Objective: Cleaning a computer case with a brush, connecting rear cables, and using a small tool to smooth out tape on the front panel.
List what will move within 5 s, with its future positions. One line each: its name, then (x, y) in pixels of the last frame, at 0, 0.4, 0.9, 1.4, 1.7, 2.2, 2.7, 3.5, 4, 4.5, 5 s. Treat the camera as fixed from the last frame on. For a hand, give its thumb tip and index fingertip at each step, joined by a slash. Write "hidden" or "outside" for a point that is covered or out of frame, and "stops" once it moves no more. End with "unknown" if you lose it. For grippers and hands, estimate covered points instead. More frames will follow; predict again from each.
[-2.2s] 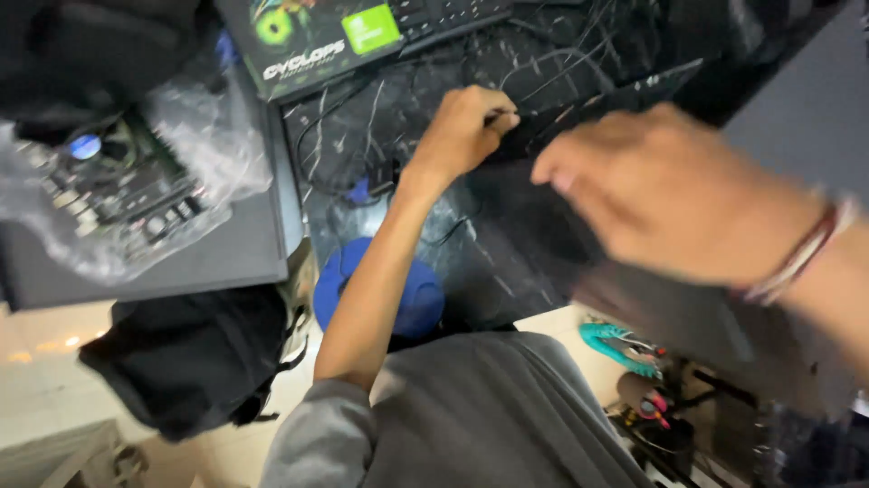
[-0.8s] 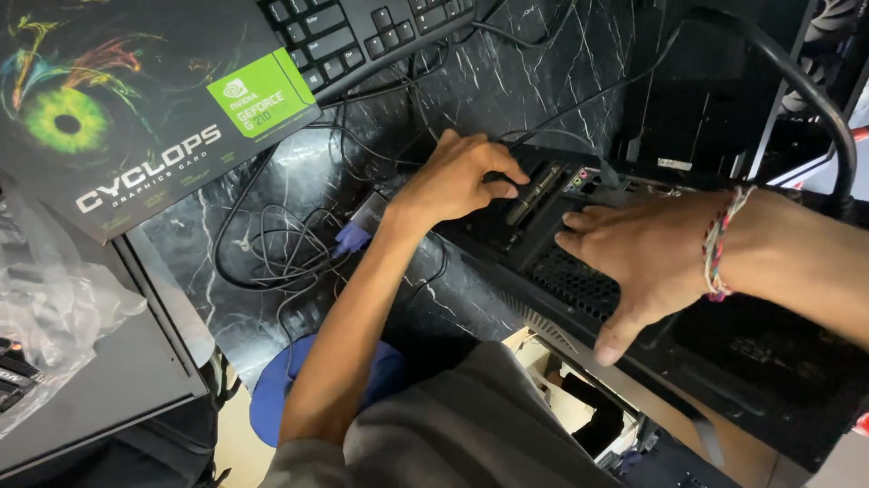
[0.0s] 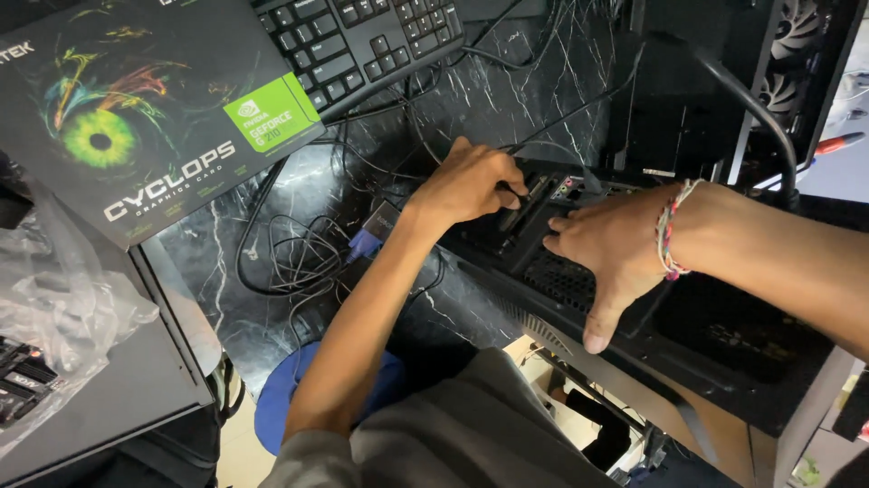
dark gray closed computer case: (652, 312) (667, 327) (839, 472) outside outside outside outside outside outside outside outside
left hand: (513, 204)/(522, 194) (523, 207)/(525, 192) (620, 377)/(639, 360) outside outside outside outside outside outside outside outside
right hand: (594, 352)/(546, 233) (551, 301)/(556, 249) (703, 393)/(688, 382) outside outside outside outside/(868, 431) (863, 466)/(868, 458) outside outside outside

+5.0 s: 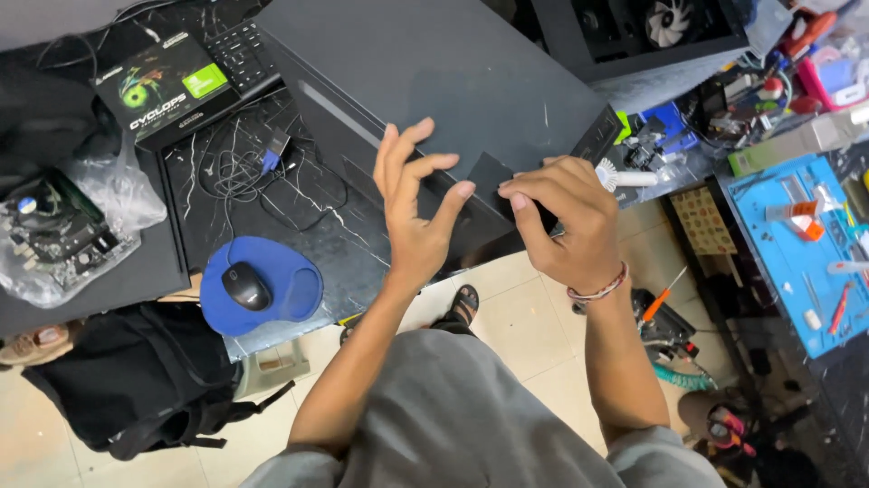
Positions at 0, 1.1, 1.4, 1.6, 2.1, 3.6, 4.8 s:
dark gray closed computer case: (434, 108) (453, 113) (447, 112) (444, 105) (443, 106) (443, 83) (433, 76)
left hand: (469, 181)/(455, 157) (459, 206)/(442, 161) (457, 216)/(450, 179) (442, 224)/(480, 183) (446, 220)/(472, 181) (490, 174)/(435, 113) (538, 184)/(545, 146)
right hand: (519, 192)/(501, 194) (482, 172)/(485, 176) (482, 169)/(484, 169) (501, 186)/(484, 175) (494, 206)/(478, 175) (508, 205)/(490, 178) (600, 114)/(572, 115)

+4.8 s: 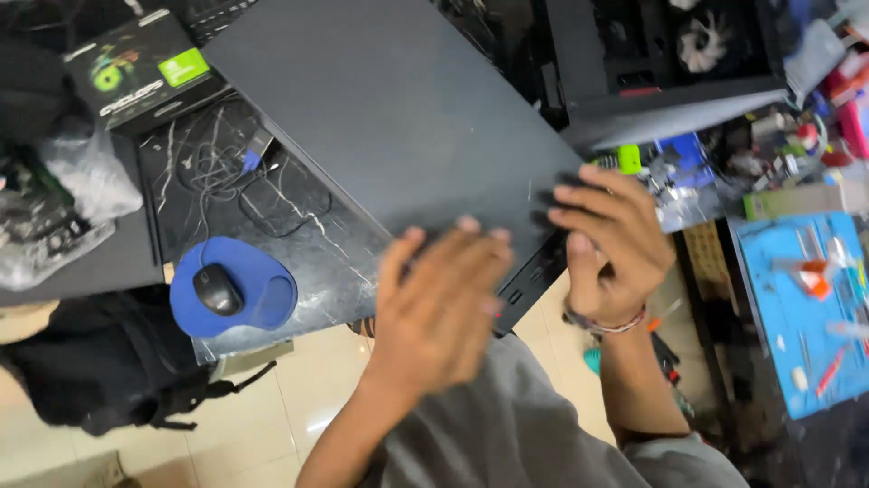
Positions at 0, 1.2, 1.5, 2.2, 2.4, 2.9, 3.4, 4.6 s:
dark gray closed computer case: (401, 142) (337, 151) (349, 242) stops
left hand: (497, 299)/(510, 256) (557, 166)/(500, 100) (675, 231)/(680, 248) (692, 263)/(694, 242) (698, 260)/(691, 276) (732, 235)/(735, 235) (694, 234)/(697, 245) (749, 223)/(748, 223)
right hand: (576, 233)/(550, 213) (667, 192)/(616, 189) (681, 182)/(667, 208) (705, 249)/(683, 270) (731, 264)/(704, 282) (735, 235)/(731, 232) (717, 226)/(706, 225) (810, 248)/(801, 231)

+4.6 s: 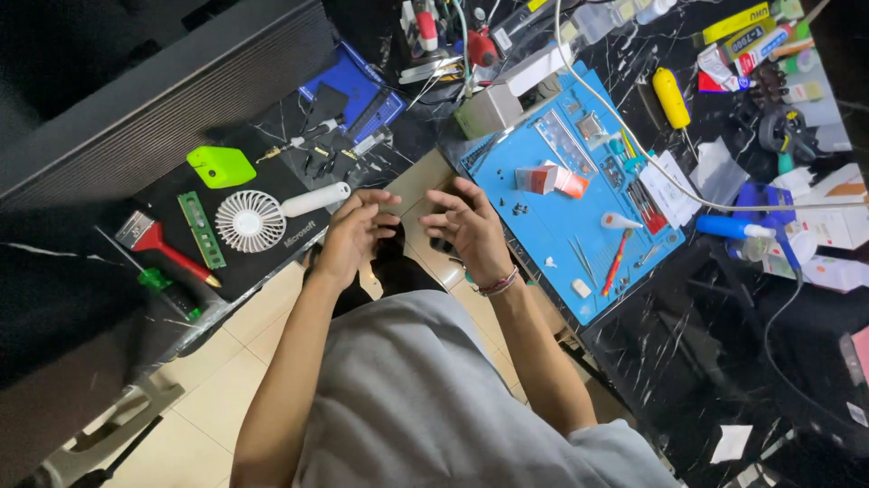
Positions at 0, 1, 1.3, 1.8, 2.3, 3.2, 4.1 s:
left hand: (375, 207)/(387, 198) (377, 21)/(387, 32) (365, 96)/(376, 98) (363, 210)/(369, 212) (248, 281)/(239, 273) (285, 175)/(287, 175) outside
right hand: (449, 216)/(453, 184) outside (366, 112)/(369, 88) (391, 203)/(387, 182) (306, 261)/(294, 244) (311, 161)/(296, 145) outside

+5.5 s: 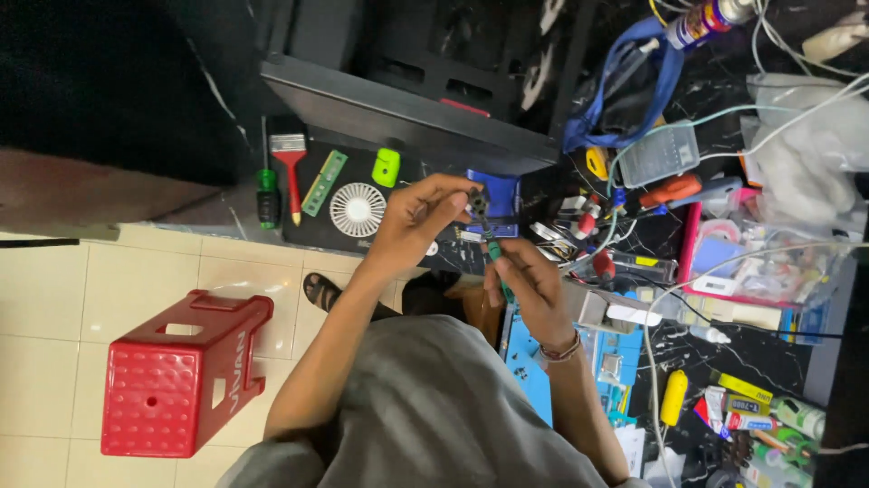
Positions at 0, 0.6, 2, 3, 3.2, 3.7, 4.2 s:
green and black toothbrush: (494, 252) (118, 256) outside outside outside outside outside
left hand: (465, 198)/(477, 185) (26, 235)/(25, 200) outside outside unknown
right hand: (500, 260)/(481, 248) (159, 259)/(150, 246) outside outside outside outside outside

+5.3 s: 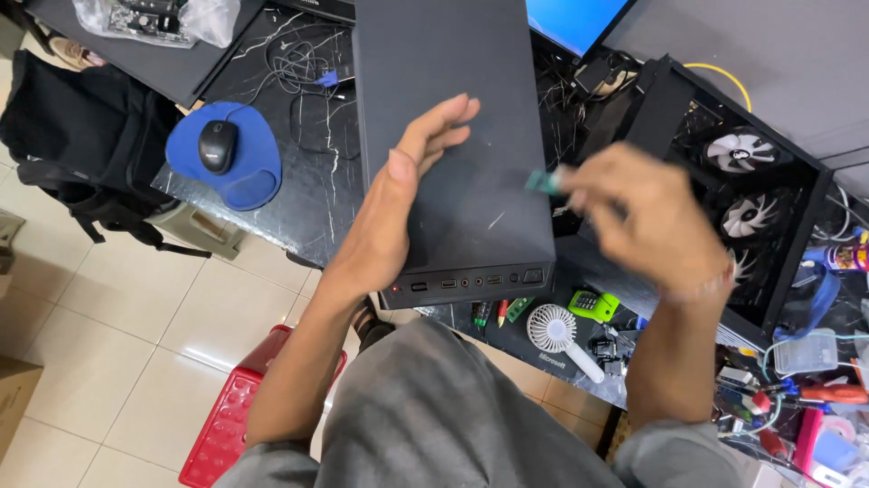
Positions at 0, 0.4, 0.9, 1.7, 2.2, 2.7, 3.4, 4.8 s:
green and black toothbrush: (543, 182) (582, 226) (600, 185) (531, 133) (483, 146) (451, 164) (421, 70) outside
left hand: (396, 158)/(460, 103) (467, 187)/(520, 136) (502, 177)/(537, 130) (320, 75)/(411, 24) (286, 25)/outside (243, 13)/outside outside outside
right hand: (593, 192)/(555, 181) (614, 240)/(591, 227) (618, 199)/(603, 182) (558, 147)/(540, 126) (507, 153)/(490, 143) (482, 161)/(455, 155) (454, 67)/(429, 59) outside

